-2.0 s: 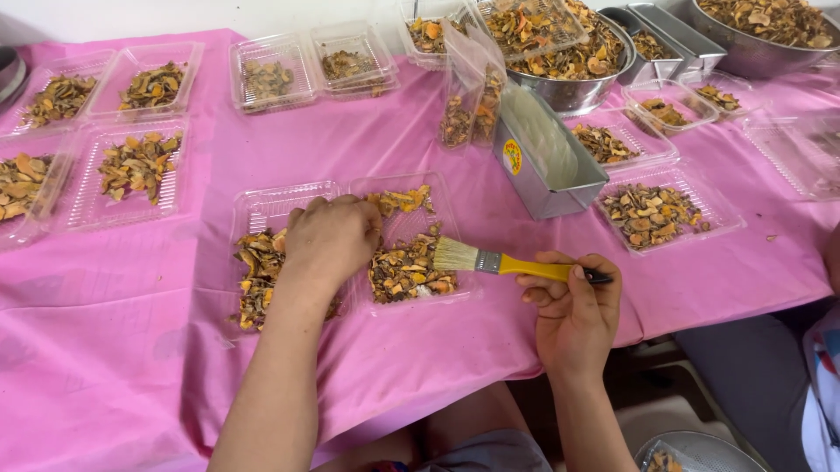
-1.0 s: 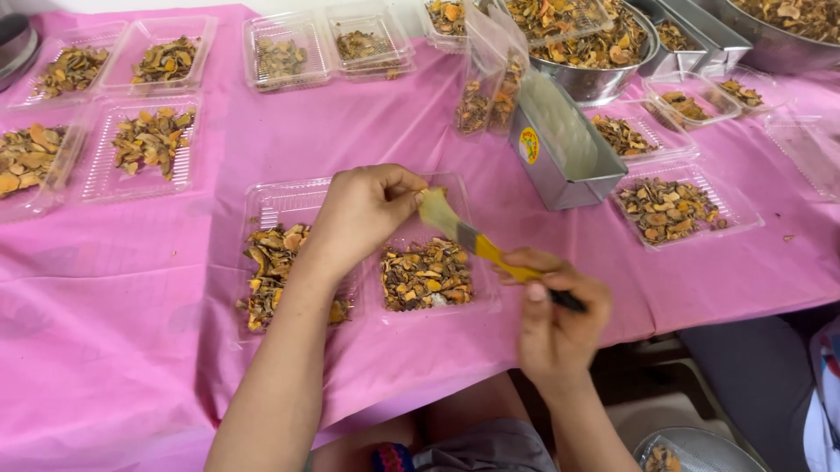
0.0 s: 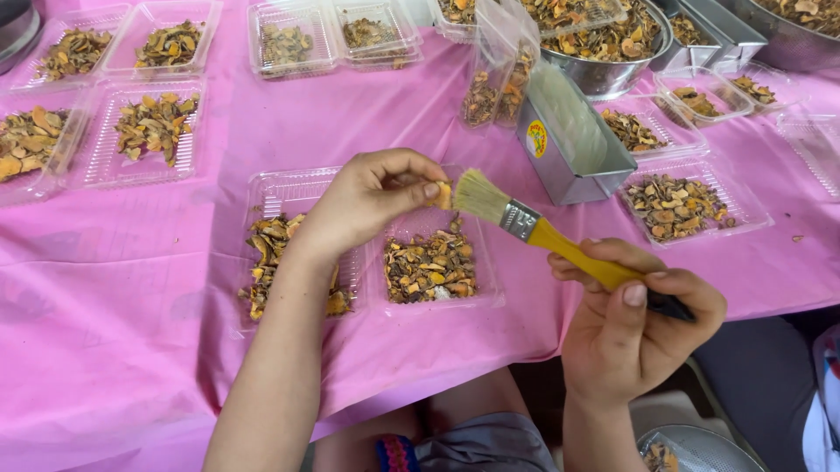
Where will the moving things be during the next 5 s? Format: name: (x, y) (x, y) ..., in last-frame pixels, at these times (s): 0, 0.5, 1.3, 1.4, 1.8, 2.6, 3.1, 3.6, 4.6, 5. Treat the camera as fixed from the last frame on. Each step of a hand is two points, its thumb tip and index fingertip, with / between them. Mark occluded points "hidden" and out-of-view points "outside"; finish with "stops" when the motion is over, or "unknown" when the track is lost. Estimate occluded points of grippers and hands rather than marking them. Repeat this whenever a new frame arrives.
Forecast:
yellow-handled paintbrush: (558, 244) (514, 252) (552, 262) (576, 260) (578, 273) (563, 262) (565, 266) (579, 265) (517, 262) (501, 266)
dried orange root slice: (442, 195) (442, 181) (442, 197) (430, 213) hidden hidden hidden hidden hidden hidden
left hand: (438, 192)/(448, 181) (444, 192)/(450, 168) (439, 209)/(450, 188) (423, 223)/(440, 213) (437, 195)/(433, 182) (442, 211)/(421, 227) (421, 210)/(427, 211) (404, 251)/(404, 234) (422, 218)/(446, 202) (418, 208)/(437, 198)
right hand: (637, 287)/(660, 280) (567, 291)/(585, 282) (614, 286)/(635, 279) (635, 280)/(658, 275) (638, 290)/(661, 283) (626, 288)/(651, 282) (626, 289)/(651, 280) (641, 284)/(664, 279) (571, 308)/(598, 299) (543, 308)/(543, 303)

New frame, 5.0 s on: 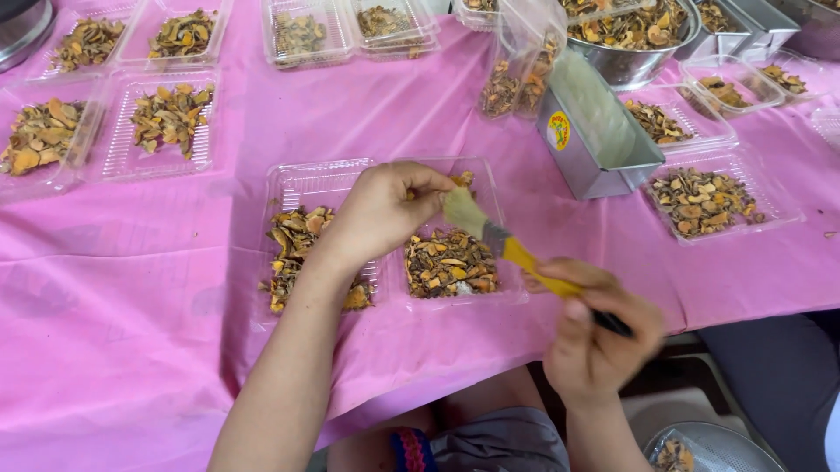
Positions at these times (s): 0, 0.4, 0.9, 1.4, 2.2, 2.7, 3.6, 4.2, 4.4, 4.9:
yellow-handled paintbrush: (529, 262) (562, 257) (539, 271) (565, 250) (603, 277) (595, 274) (589, 235) (554, 245) (561, 259) (535, 259)
dried orange root slice: (444, 198) (460, 206) (460, 191) (462, 196) hidden hidden hidden hidden hidden hidden
left hand: (438, 201)/(459, 191) (460, 203)/(475, 185) (459, 192)/(464, 167) (455, 196)/(468, 169) (433, 245)/(422, 229) (436, 223)/(435, 232) (454, 193)/(465, 187) (462, 190)/(471, 186) (451, 179)/(458, 187) (454, 219)/(448, 232)
right hand: (575, 306)/(572, 301) (632, 305)/(654, 294) (595, 301)/(613, 294) (620, 314)/(647, 309) (674, 303)/(695, 296) (666, 302)/(688, 297) (650, 271)/(673, 264) (615, 284)/(638, 274) (625, 299)/(650, 290) (585, 298)/(599, 289)

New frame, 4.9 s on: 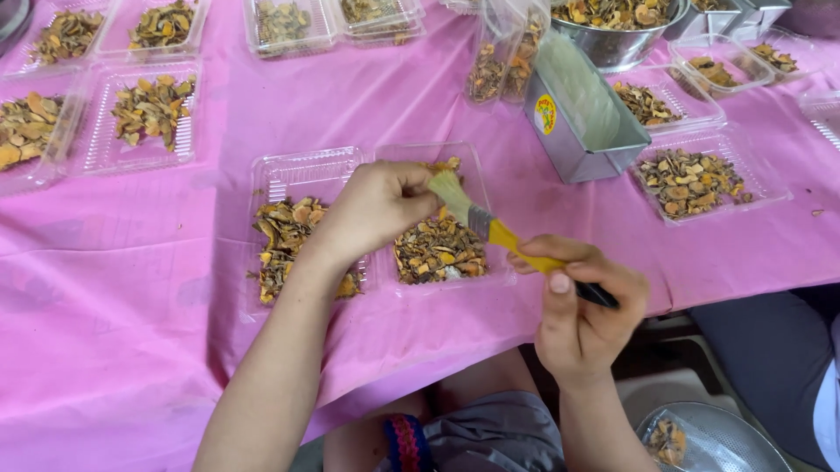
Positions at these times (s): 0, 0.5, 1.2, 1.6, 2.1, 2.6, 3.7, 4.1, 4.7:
yellow-handled paintbrush: (511, 241) (610, 272) (585, 272) (565, 250) (534, 232) (572, 236) (548, 244) (545, 235) (577, 251)
dried orange root slice: hidden hidden hidden (461, 173) (460, 170) (459, 168) (448, 166) (443, 167) hidden
left hand: (435, 205)/(428, 218) (397, 165)/(407, 171) (441, 204)/(434, 217) (462, 177)/(466, 188) (449, 173)/(467, 156) (452, 174)/(471, 161) (446, 170)/(461, 156) (442, 171)/(455, 183) (402, 175)/(406, 193)
right hand: (560, 279)/(573, 268) (682, 285)/(708, 284) (647, 287)/(670, 283) (630, 266)/(654, 260) (594, 271)/(617, 261) (654, 279)/(681, 272) (607, 286)/(616, 277) (608, 298)/(636, 292) (636, 273)/(658, 271)

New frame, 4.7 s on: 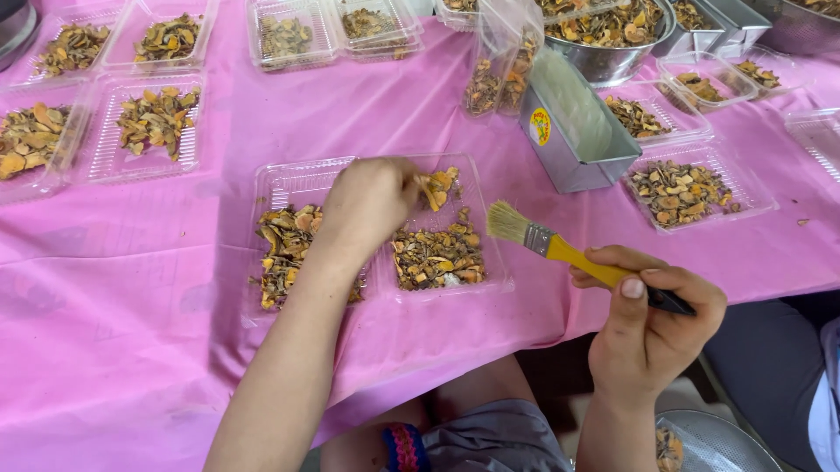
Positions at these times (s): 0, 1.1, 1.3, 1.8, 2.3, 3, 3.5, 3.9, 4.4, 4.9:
yellow-handled paintbrush: (577, 260) (578, 267) (573, 268) (569, 271) (566, 270) (567, 259) (514, 259) (533, 256) (563, 240) (557, 243)
dried orange root slice: hidden hidden hidden hidden (438, 222) (456, 194) (453, 192) (451, 190) hidden hidden
left hand: (405, 186)/(409, 203) (451, 269)/(444, 247) (442, 250)/(430, 253) (434, 220)/(454, 216) (432, 235)/(424, 240) (457, 212)/(471, 191) (432, 202)/(460, 184) (438, 195)/(456, 182) (404, 207)/(426, 168) (441, 223)/(426, 246)
right hand: (634, 280)/(655, 278) (631, 281)/(651, 281) (626, 285)/(646, 281) (627, 286)/(643, 284) (622, 287)/(640, 283) (637, 309)/(666, 307) (562, 286)/(580, 274) (584, 279)/(602, 271) (624, 243)/(637, 238) (615, 243)/(628, 240)

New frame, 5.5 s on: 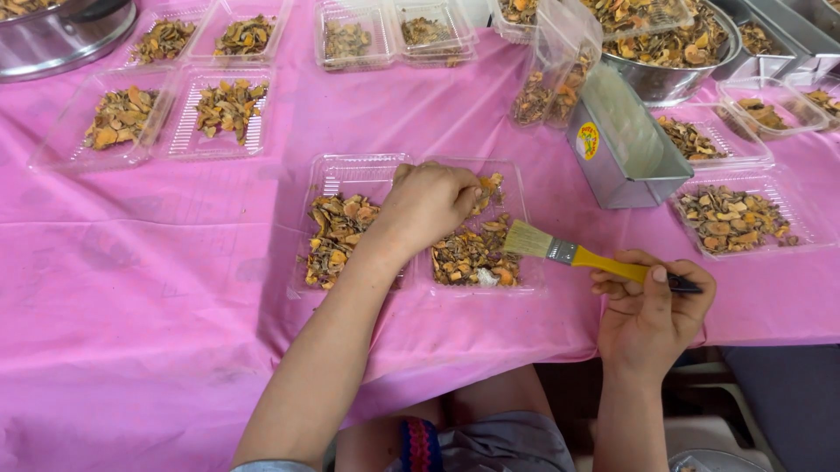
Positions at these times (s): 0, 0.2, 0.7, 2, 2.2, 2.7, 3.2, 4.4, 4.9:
yellow-handled paintbrush: (598, 261) (602, 258) (542, 243) (513, 224) (536, 224) (515, 239) (583, 228) (581, 239) (572, 245)
dried orange root slice: hidden hidden hidden hidden hidden hidden (474, 170) (487, 172) (491, 165)
left hand: (472, 192)/(464, 210) (470, 187)/(474, 197) (461, 189)/(456, 192) (449, 169)/(445, 176) (447, 168)/(443, 176) (446, 167)/(442, 176) (473, 168)/(464, 183) (485, 174)/(492, 179) (484, 165)/(492, 159)
right hand: (658, 270)/(675, 268) (660, 272)/(680, 268) (566, 262)/(575, 254) (541, 241)/(551, 232) (583, 240)/(593, 227) (561, 247)/(568, 232) (626, 252)/(652, 249) (643, 277)/(668, 274) (619, 279)/(643, 277)

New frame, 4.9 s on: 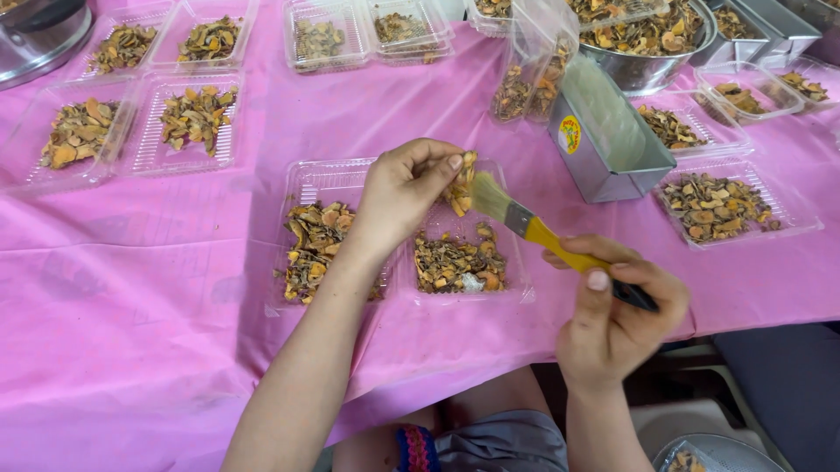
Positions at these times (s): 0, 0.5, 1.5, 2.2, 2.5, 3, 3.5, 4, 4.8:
yellow-handled paintbrush: (551, 241) (581, 254) (645, 280) (638, 280) (621, 280) (544, 255) (594, 258) stops
dried orange root slice: (467, 161) (468, 180) hidden hidden hidden hidden hidden hidden hidden
dried orange root slice: hidden hidden hidden hidden hidden (459, 170) (472, 188) (480, 203) hidden
left hand: (461, 162)/(469, 156) (463, 176)/(468, 183) (466, 223)/(471, 202) (477, 243)/(453, 236) (468, 225)/(447, 244) (452, 168)/(470, 176) (465, 187)/(479, 194) (475, 200)/(492, 194) (458, 188)/(472, 147)
right hand: (600, 274)/(623, 271) (648, 304)/(680, 301) (723, 297)/(757, 299) (710, 293)/(742, 296) (691, 291)/(720, 291) (580, 275)/(604, 262) (659, 313)/(692, 315) (678, 307)/(700, 304) (661, 309)/(683, 306)

